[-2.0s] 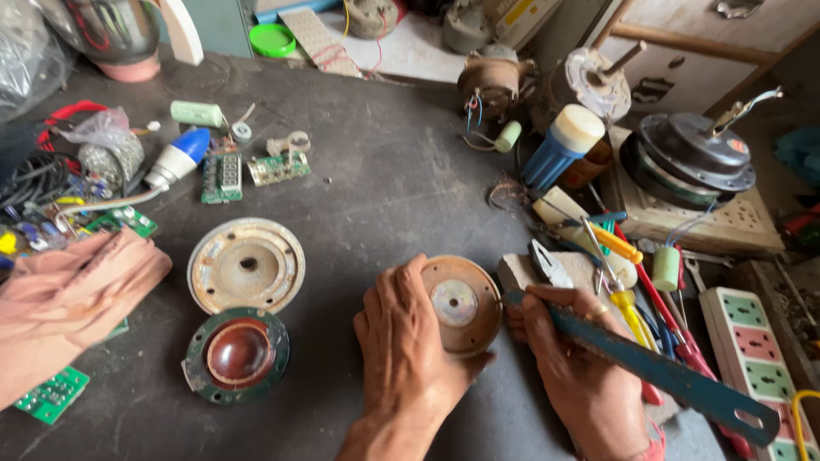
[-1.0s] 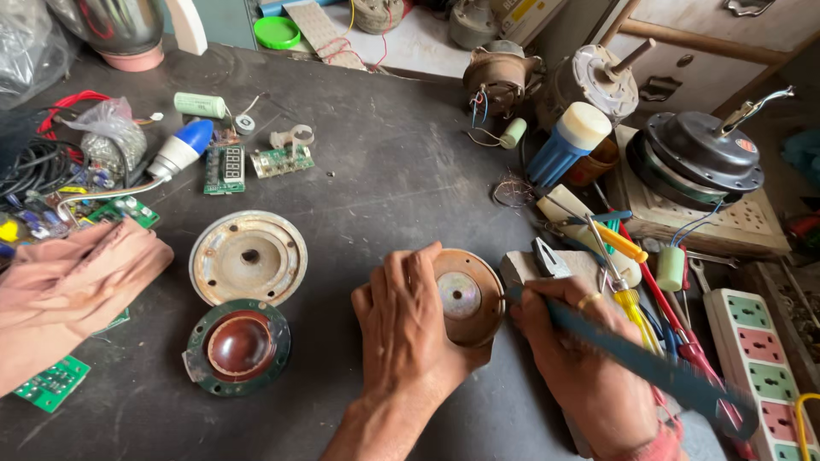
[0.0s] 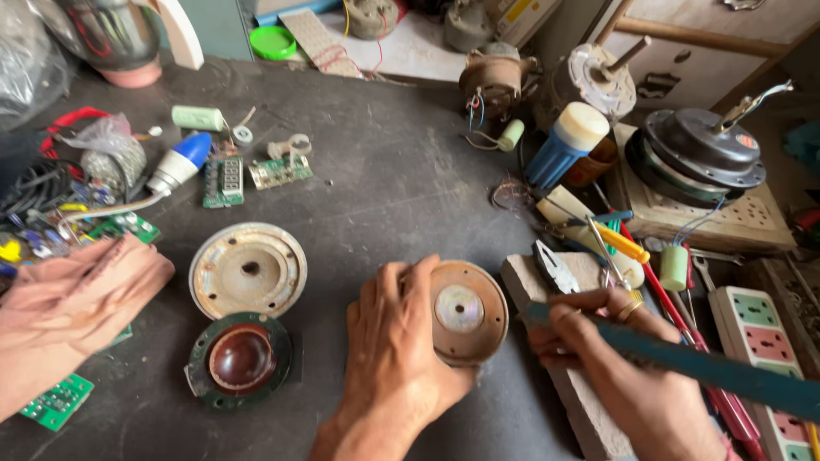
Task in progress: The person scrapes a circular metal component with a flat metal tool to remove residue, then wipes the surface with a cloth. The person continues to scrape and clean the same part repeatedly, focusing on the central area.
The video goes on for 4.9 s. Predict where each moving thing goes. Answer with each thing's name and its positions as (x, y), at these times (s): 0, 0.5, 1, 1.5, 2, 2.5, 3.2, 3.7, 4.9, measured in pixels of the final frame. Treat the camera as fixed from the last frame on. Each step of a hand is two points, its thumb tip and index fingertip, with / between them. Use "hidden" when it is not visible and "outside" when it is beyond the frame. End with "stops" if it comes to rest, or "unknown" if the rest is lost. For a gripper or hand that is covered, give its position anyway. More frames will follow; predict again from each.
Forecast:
rusty round speaker magnet: (459, 311) (461, 313) (462, 312) (460, 311) (454, 308) (450, 300) stops
long blue hacksaw blade: (679, 360) (633, 353) (634, 367) (620, 329) (677, 373) (605, 319) (610, 306) (607, 313) (615, 313)
left hand: (477, 371)/(429, 246) (491, 357)/(441, 253) (489, 358)/(435, 250) (485, 364)/(436, 252) (475, 363)/(434, 246) (471, 357)/(439, 246) (466, 346)/(436, 244) stops
right hand: (569, 312)/(557, 307) (546, 324)/(530, 324) (539, 320)/(524, 322) (541, 314)/(527, 313) (591, 310)/(575, 299) (536, 316)/(532, 318) (503, 308)/(494, 314) (504, 320)/(498, 327) (506, 320)/(499, 320)

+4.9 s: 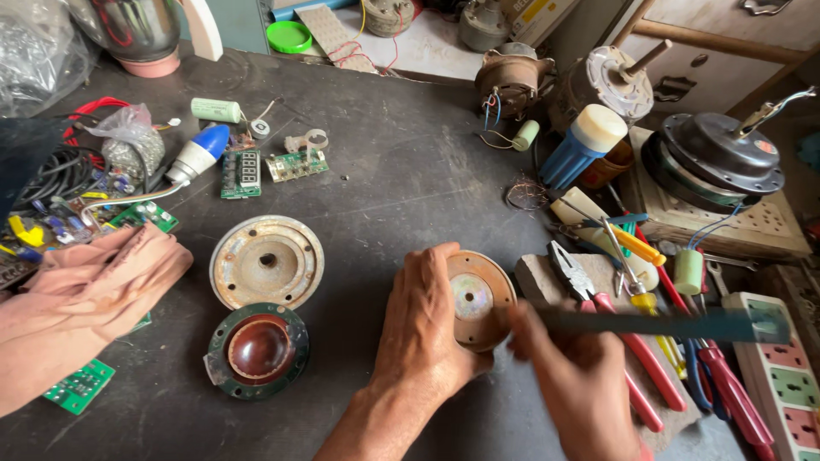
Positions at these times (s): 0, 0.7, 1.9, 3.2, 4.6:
rusty round speaker magnet: (469, 300) (481, 314) (479, 324) (461, 309) (474, 333)
long blue hacksaw blade: (641, 323) (652, 303) (634, 304) (577, 311) (625, 287)
left hand: (488, 354)/(454, 249) (493, 364)/(469, 260) (505, 385)/(463, 274) (476, 377)/(441, 252) (468, 405)/(468, 274)
right hand: (528, 326)/(520, 326) (535, 309)/(532, 326) (542, 306)/(534, 298) (509, 343)/(505, 350) (541, 330)/(546, 338)

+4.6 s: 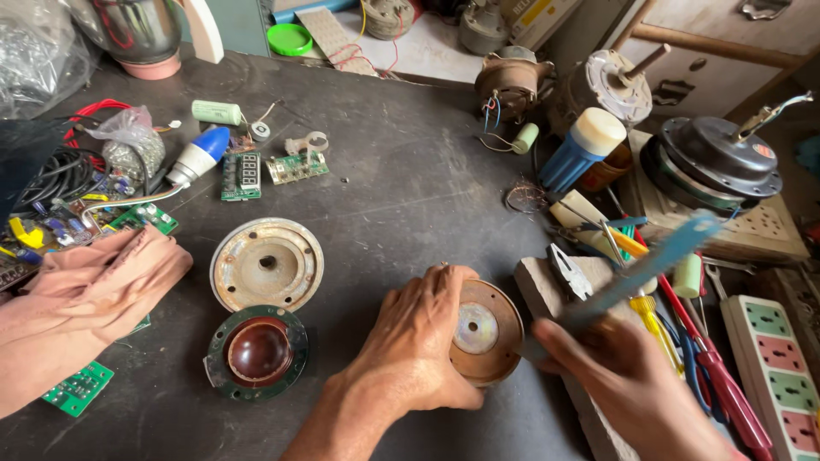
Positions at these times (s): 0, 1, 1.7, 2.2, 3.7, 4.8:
rusty round speaker magnet: (474, 330) (469, 305) (473, 315) (477, 321) stops
long blue hacksaw blade: (625, 284) (607, 279) (610, 247) (616, 246) (604, 400) (584, 404)
left hand: (468, 402)/(468, 272) (466, 344)/(448, 248) (471, 367)/(457, 259) (480, 378)/(467, 269) (503, 381)/(462, 269) (500, 375)/(465, 267)
right hand: (541, 328)/(545, 335) (526, 306)/(524, 310) (533, 281)/(527, 293) (529, 285)/(527, 292) (543, 363)/(544, 336) (525, 349)/(524, 319)

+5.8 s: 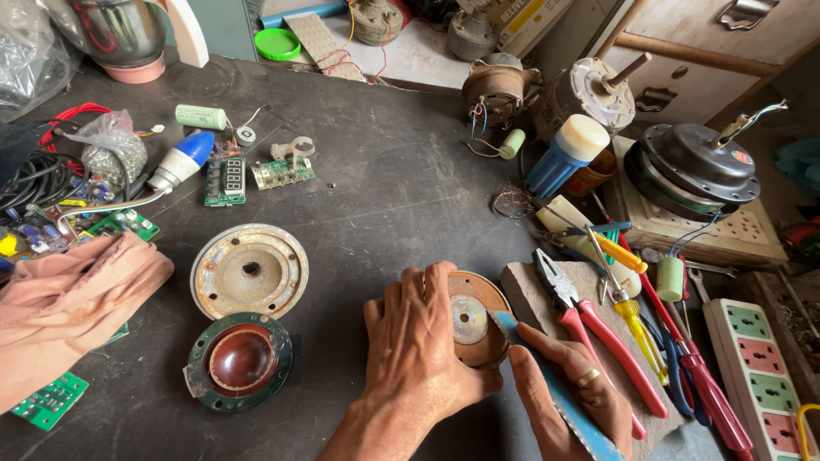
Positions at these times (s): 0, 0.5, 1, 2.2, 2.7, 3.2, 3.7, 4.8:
long blue hacksaw blade: (568, 403) (575, 401) (677, 367) hidden hidden hidden hidden hidden
short flat metal scraper: hidden hidden hidden hidden (568, 287) (533, 356) (518, 361) (511, 357)
left hand: (498, 378)/(443, 270) (485, 381)/(447, 267) (468, 386)/(449, 264) (504, 387)/(435, 261) (490, 390)/(437, 275) (487, 387)/(437, 276) (498, 374)/(442, 272) (487, 377)/(439, 285)
right hand: (514, 362)/(525, 334) (515, 351)/(521, 326) (602, 311)/(597, 281) (626, 292)/(626, 259) (563, 335)/(562, 303) (519, 369)/(515, 320) (495, 356)/(489, 314) (486, 352)/(479, 307)

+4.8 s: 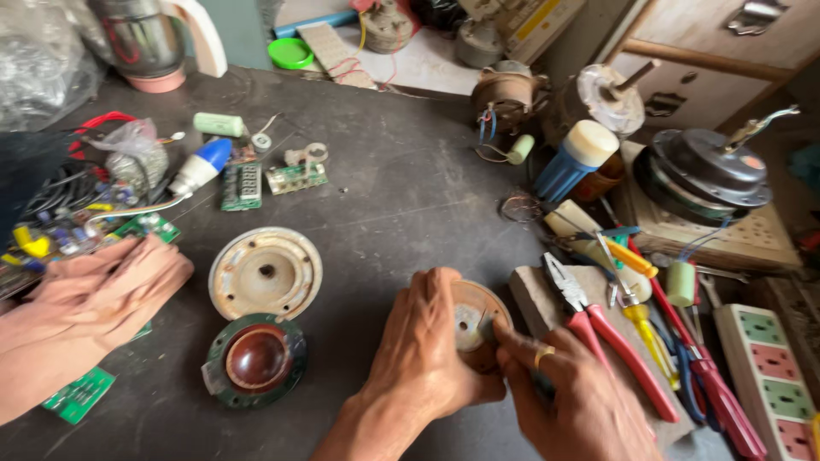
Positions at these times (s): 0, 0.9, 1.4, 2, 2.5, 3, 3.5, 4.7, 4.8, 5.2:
rusty round speaker magnet: (465, 328) (461, 328) (464, 326) (468, 330) (469, 329) (468, 328) (468, 332) (486, 328) (490, 331) (496, 329)
short flat metal scraper: (516, 356) (510, 336) (514, 342) (527, 363) (528, 363) (529, 361) (512, 356) (515, 335) (515, 343) (519, 338)
left hand: (494, 376)/(445, 286) (494, 375)/(450, 292) (492, 368)/(453, 291) (505, 372)/(459, 281) (505, 370)/(460, 278) (501, 373)/(455, 287) (499, 372)/(460, 285) (527, 376)/(445, 273) (525, 368)/(455, 280) (524, 368)/(457, 285)
right hand: (492, 351)/(485, 307) (509, 337)/(511, 296) (515, 361)/(512, 324) (505, 358)/(500, 318) (512, 363)/(508, 323) (506, 356)/(498, 314) (499, 351)/(493, 314) (504, 349)/(498, 305) (497, 347)/(492, 303) (500, 332)/(524, 339)

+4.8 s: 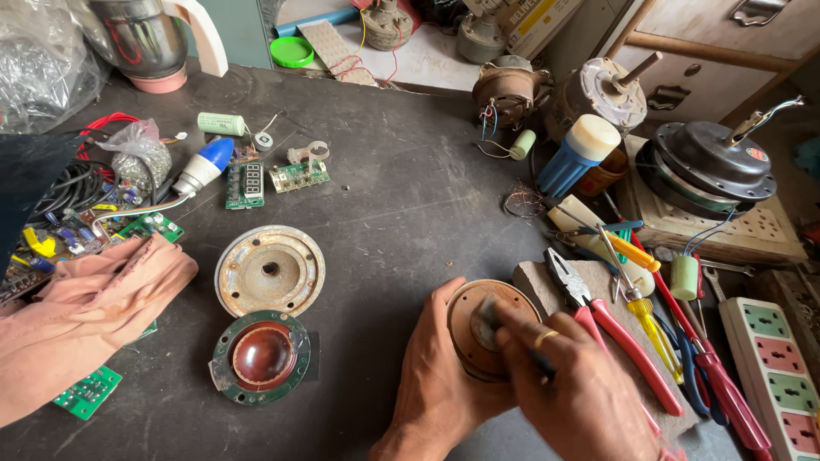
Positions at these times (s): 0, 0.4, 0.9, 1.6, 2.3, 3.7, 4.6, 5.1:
rusty round speaker magnet: (493, 329) (499, 327) (494, 326) (493, 322) (493, 328) (496, 327) (490, 332) (476, 331)
short flat metal scraper: (518, 341) (522, 336) (508, 327) (515, 309) (519, 326) (532, 319) hidden hidden
left hand: (528, 366)/(458, 278) (527, 366)/(460, 284) (524, 367)/(458, 286) (531, 369)/(463, 283) (533, 373)/(461, 293) (540, 371)/(463, 290) (451, 311)/(409, 269) (277, 343)/(300, 310)
right hand: (500, 345)/(495, 301) (503, 330)/(527, 337) (493, 342)/(489, 309) (497, 317)/(492, 289) (493, 333)/(498, 316) (513, 325)/(510, 299) (556, 328)/(555, 288) (473, 406)/(513, 289)

